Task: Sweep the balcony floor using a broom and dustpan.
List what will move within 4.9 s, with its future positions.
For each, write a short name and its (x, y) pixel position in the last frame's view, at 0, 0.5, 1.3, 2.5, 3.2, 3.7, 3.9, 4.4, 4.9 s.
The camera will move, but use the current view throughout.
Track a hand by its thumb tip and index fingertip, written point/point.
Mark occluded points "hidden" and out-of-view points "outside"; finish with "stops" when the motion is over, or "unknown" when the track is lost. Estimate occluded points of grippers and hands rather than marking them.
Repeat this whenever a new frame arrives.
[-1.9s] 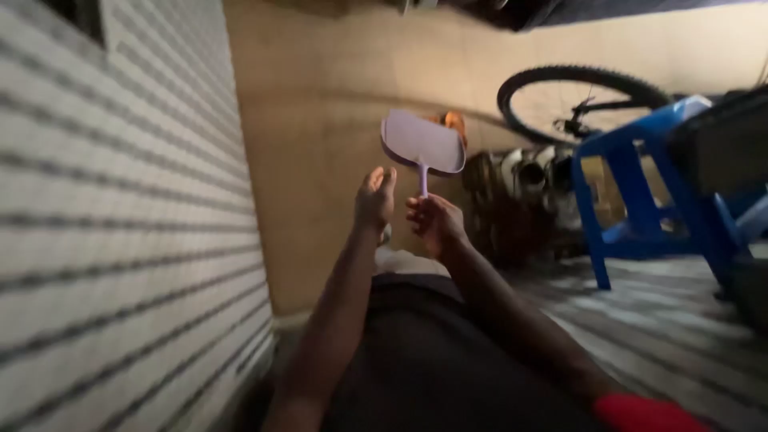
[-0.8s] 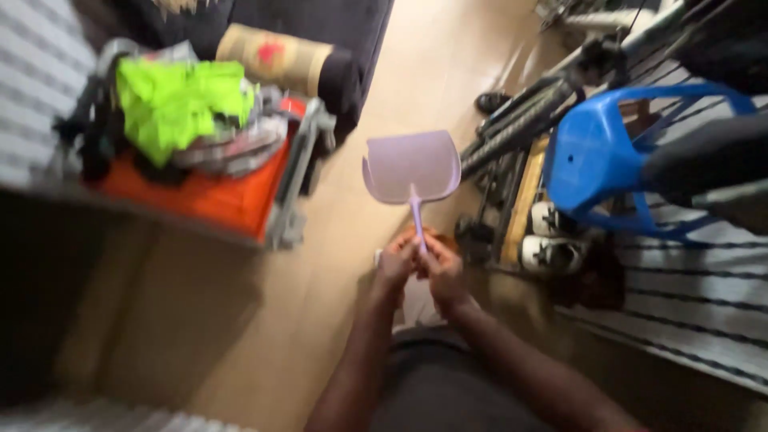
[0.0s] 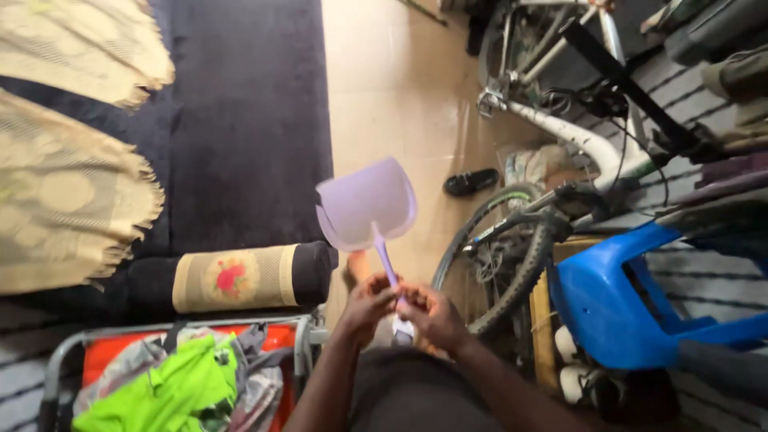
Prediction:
purple plastic dustpan: (368, 210) (356, 26) outside outside outside outside outside outside outside
broom with green floral handle: (425, 12) (425, 12) (425, 12) (425, 12) outside outside outside outside outside
left hand: (397, 287)/(396, 278) (380, 106)/(382, 103) outside outside outside outside outside outside outside
right hand: (404, 301)/(397, 281) (383, 117)/(373, 123) outside outside outside outside outside outside outside

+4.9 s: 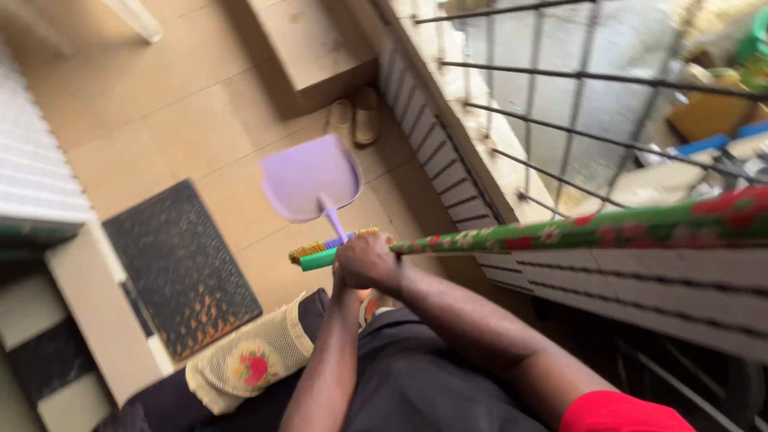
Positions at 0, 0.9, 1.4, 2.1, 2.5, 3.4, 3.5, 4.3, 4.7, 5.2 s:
purple plastic dustpan: (313, 182) (284, 163) (269, 178) (221, 180) (184, 188) (177, 251) (181, 256) (210, 247) (207, 262) (219, 297)
broom with green floral handle: (426, 245) (416, 160) (403, 128) (323, 87) (207, 55) (31, 114) (15, 137) (13, 204) (8, 204) (18, 214)
left hand: (347, 247)/(351, 240) (338, 199)/(335, 200) (321, 210)/(322, 211) (229, 191)/(235, 194) (162, 193)/(167, 190) (93, 221)/(101, 214) (87, 229)/(99, 220) (116, 259)/(128, 257) (140, 265)/(149, 272) (156, 261)/(173, 284)
right hand: (356, 270)/(355, 261) (354, 163)/(362, 179) (349, 126)/(367, 141) (251, 80)/(270, 95) (110, 63)/(135, 83) outside/(9, 162) outside (31, 253)/(43, 245) (26, 259)/(42, 250) (33, 269)/(46, 256)

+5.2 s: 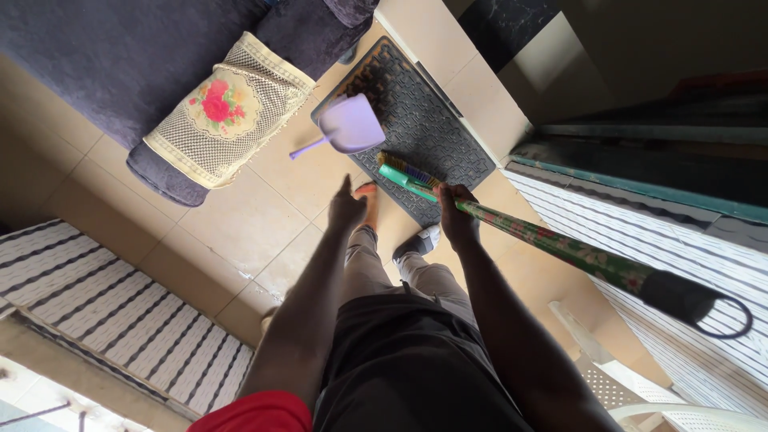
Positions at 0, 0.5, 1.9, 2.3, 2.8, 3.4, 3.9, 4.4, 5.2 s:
broom with green floral handle: (492, 217) (488, 223) (630, 277) (616, 327) (646, 269) (613, 268) (565, 276) (547, 234) (562, 128)
left hand: (361, 196)/(341, 171) (436, 228)/(437, 187) (724, 425)/(707, 425) outside outside outside outside (622, 359)/(591, 366) (673, 215)/(643, 226)
right hand: (442, 185)/(439, 197) (442, 197)/(441, 207) (564, 209)/(573, 221) (516, 273)/(531, 282) (556, 206)/(568, 226) (542, 195)/(553, 215) (496, 217)/(512, 230) (499, 172)/(515, 187) (495, 93)/(511, 114)

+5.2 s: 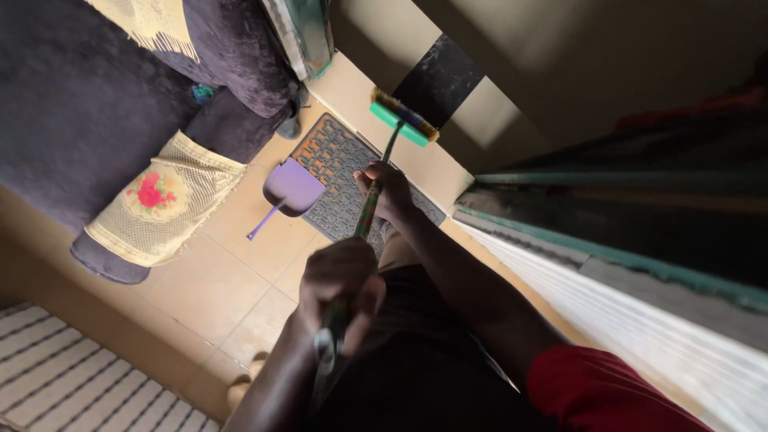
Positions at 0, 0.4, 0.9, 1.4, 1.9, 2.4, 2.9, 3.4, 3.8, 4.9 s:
broom with green floral handle: (370, 206) (348, 203) (330, 130) (305, 180) (316, 261) (394, 383) outside outside outside outside
left hand: (372, 288)/(346, 299) (400, 242)/(355, 276) (336, 160)/(321, 188) (308, 225)/(283, 258) (328, 349)/(306, 387) outside outside outside outside outside
right hand: (354, 172)/(374, 187) (325, 193)/(355, 200) (318, 112)/(337, 125) (295, 162)/(323, 167) (309, 232)/(321, 229) (372, 320)/(388, 324) (469, 401)/(483, 412) (503, 411)/(509, 400) outside outside

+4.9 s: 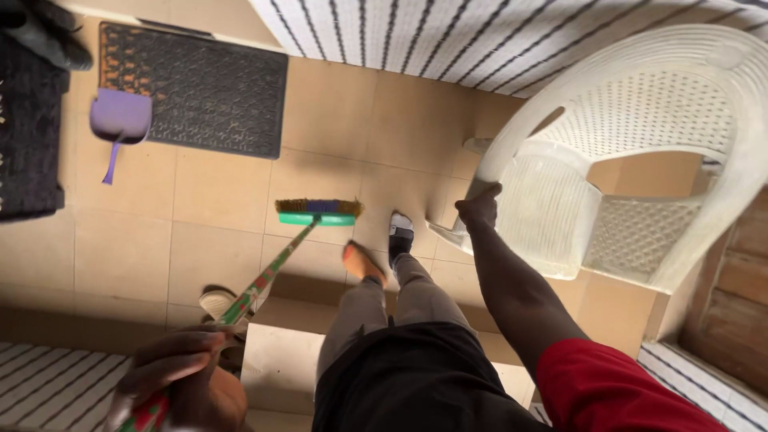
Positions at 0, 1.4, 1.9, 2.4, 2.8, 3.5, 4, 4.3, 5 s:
broom with green floral handle: (262, 282) (200, 417) (358, 344) (666, 394) outside outside outside outside outside
white plastic chair: (600, 168) (278, 116) stops
left hand: (211, 338)/(198, 356) outside unknown
right hand: (456, 204)/(504, 185) (285, 373)/(251, 327) (370, 355)/(371, 336) (613, 331)/(622, 338) (728, 302)/(738, 318) outside outside (751, 173)/(762, 167) outside

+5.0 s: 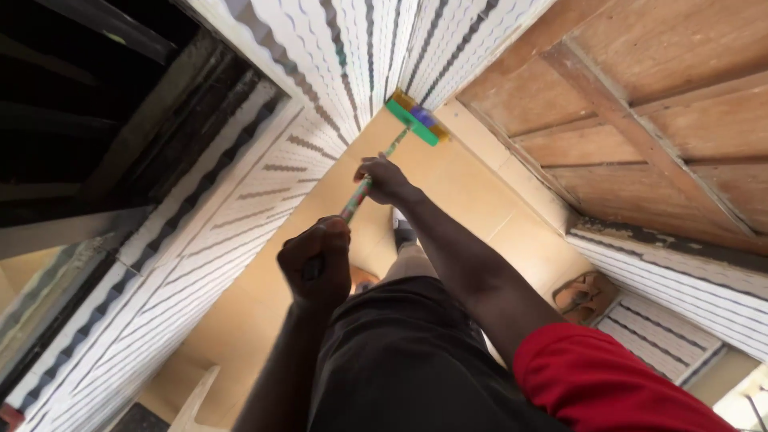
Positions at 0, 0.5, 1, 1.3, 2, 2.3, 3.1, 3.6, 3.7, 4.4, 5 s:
broom with green floral handle: (359, 196) (365, 239) (369, 200) (368, 192) (365, 231) (360, 230) (352, 300) (360, 262) (357, 291) (419, 275) (504, 252)
left hand: (345, 228)/(335, 261) (388, 312)/(353, 361) (389, 234)/(368, 278) (361, 230)/(355, 248) (360, 304)/(338, 347) (334, 291)/(333, 316) outside (366, 324)/(356, 352) (379, 353)/(373, 387) (478, 370)/(453, 373) (634, 370)/(582, 353)
right hand: (365, 185)/(360, 178) (363, 226)/(356, 218) (367, 201)/(358, 192) (366, 185)/(362, 175) (367, 211)/(365, 201) (365, 211)/(360, 203) (358, 252)/(352, 240) (348, 232)/(350, 228) (341, 263)/(342, 260) (384, 247)/(407, 246) (465, 225)/(470, 227)

